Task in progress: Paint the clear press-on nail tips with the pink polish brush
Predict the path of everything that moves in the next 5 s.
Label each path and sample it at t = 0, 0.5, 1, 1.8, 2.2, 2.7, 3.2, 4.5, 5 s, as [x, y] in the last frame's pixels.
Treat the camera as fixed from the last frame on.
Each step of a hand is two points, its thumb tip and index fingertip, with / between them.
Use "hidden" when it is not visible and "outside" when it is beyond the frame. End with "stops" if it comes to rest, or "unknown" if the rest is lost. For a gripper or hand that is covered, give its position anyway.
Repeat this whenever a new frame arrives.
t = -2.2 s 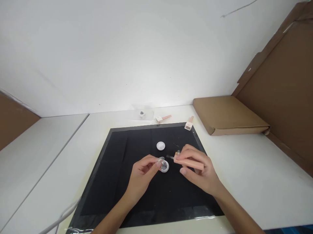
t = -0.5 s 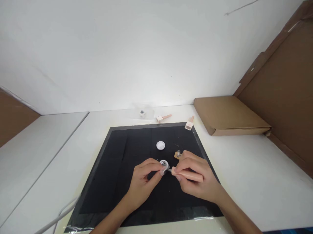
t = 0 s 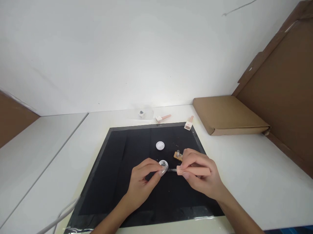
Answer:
pink-handled polish brush: [191, 171] [186, 171] [182, 170] [181, 168] [180, 164] [179, 170] [181, 162] [180, 170] [182, 161]
left hand: [162, 170]/[166, 172] [162, 172]/[168, 173] [160, 168]/[167, 168] [158, 167]/[164, 166] [159, 169]/[165, 167] [160, 170]/[166, 167] [159, 171]/[166, 170] [157, 169]/[165, 167] [159, 170]/[165, 171]
right hand: [180, 170]/[181, 173] [178, 170]/[176, 174] [174, 171]/[171, 175] [173, 168]/[173, 179] [173, 164]/[173, 176] [171, 169]/[170, 178] [174, 160]/[174, 169] [172, 170]/[171, 179] [175, 159]/[174, 169]

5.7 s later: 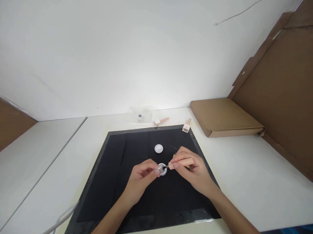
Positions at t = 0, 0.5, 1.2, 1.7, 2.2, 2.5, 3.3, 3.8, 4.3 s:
pink-handled polish brush: [179, 164] [183, 161] [185, 165] [179, 168] [186, 165] [191, 162] [196, 165] [188, 166] [195, 158]
clear nail tip on small stand: [160, 170] [160, 169] [161, 169] [163, 171] [161, 170] [162, 166] [166, 163] stops
left hand: [160, 169]/[161, 174] [160, 169]/[163, 172] [162, 169]/[163, 175] [165, 173]/[166, 178] [164, 170]/[164, 176] [164, 168]/[163, 176] [165, 163]/[170, 167] [164, 164]/[170, 166] [163, 163]/[168, 166]
right hand: [173, 162]/[172, 172] [177, 158]/[174, 171] [176, 163]/[174, 173] [173, 167]/[172, 179] [177, 162]/[175, 174] [182, 159]/[181, 171] [188, 166]/[189, 164] [180, 165]/[181, 169] [186, 155]/[189, 160]

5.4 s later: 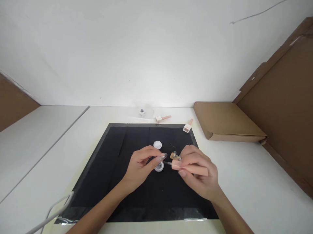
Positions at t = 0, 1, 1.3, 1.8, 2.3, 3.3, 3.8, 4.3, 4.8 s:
pink-handled polish brush: [187, 168] [183, 168] [189, 156] [191, 153] [193, 149] [183, 161] [189, 148] [191, 154] [200, 147]
clear nail tip on small stand: [163, 157] [165, 161] [164, 163] [159, 157] [162, 159] [165, 160] [166, 163] [167, 162] [167, 161]
left hand: [162, 157]/[166, 159] [161, 158]/[168, 159] [161, 161]/[167, 162] [162, 158]/[161, 159] [163, 160]/[158, 159] [167, 163]/[163, 163] [168, 166]/[164, 166] [168, 163]/[167, 172] [169, 163]/[169, 168]
right hand: [178, 168]/[179, 170] [176, 167]/[176, 171] [182, 154]/[181, 157] [187, 149]/[185, 153] [190, 147]/[186, 148] [177, 162]/[176, 165] [183, 146]/[181, 151] [190, 153]/[183, 159] [207, 147]/[196, 148]

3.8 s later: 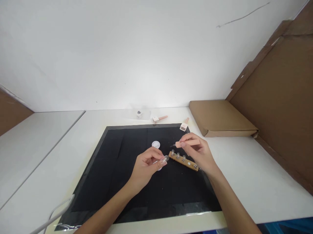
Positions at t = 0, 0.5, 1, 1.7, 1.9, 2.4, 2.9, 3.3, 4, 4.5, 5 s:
pink-handled polish brush: [186, 143] [188, 149] [195, 141] [182, 155] [183, 158] [185, 156] [182, 159] [182, 161] [184, 157] [184, 157] [183, 159]
left hand: [167, 162]/[164, 162] [167, 159]/[167, 168] [168, 159]/[169, 164] [168, 161]/[169, 165] [168, 160]/[168, 165] [169, 163]/[172, 166] [168, 161]/[170, 166] [166, 160]/[170, 163] [166, 162]/[170, 165] [167, 161]/[171, 165] [165, 159]/[167, 162]
right hand: [180, 142]/[179, 147] [187, 147]/[181, 154] [201, 141]/[192, 143] [179, 155]/[175, 160] [180, 158]/[176, 166] [183, 154]/[178, 164] [177, 157]/[175, 165] [176, 159]/[175, 168] [180, 154]/[176, 166] [181, 156]/[176, 165] [180, 157]/[175, 168]

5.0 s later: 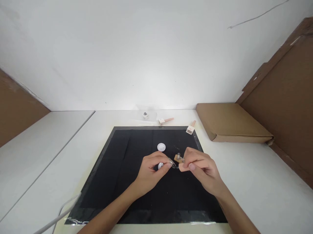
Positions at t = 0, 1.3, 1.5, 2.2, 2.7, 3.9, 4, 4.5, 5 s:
right hand: [188, 163]/[183, 174] [191, 162]/[184, 168] [191, 163]/[186, 173] [192, 163]/[189, 177] [191, 158]/[184, 166] [186, 162]/[181, 170] [187, 165]/[184, 182] [190, 163]/[184, 177] [187, 166]/[179, 170]

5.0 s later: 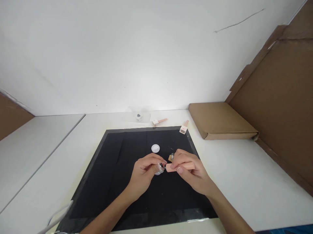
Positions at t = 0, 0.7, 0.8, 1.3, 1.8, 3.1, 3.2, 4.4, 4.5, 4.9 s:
pink-handled polish brush: [179, 167] [178, 170] [178, 177] [180, 163] [177, 165] [178, 162] [179, 161] [183, 162] [181, 167] [179, 164]
clear nail tip on small stand: [160, 168] [160, 169] [159, 167] [158, 167] [159, 165] [161, 168] [160, 169] [163, 173] stops
left hand: [164, 163]/[166, 168] [163, 164]/[167, 167] [163, 164]/[166, 166] [161, 164]/[164, 165] [163, 163]/[166, 171] [164, 166]/[168, 174] [164, 166]/[168, 173] [166, 168]/[170, 178] [166, 167]/[169, 178] [168, 169]/[171, 178]
right hand: [177, 167]/[169, 172] [175, 169]/[171, 181] [173, 174]/[173, 189] [181, 163]/[173, 166] [176, 167]/[169, 169] [177, 160]/[172, 164] [177, 157]/[172, 162] [180, 155]/[178, 165] [176, 162]/[176, 173] [175, 159]/[175, 168]

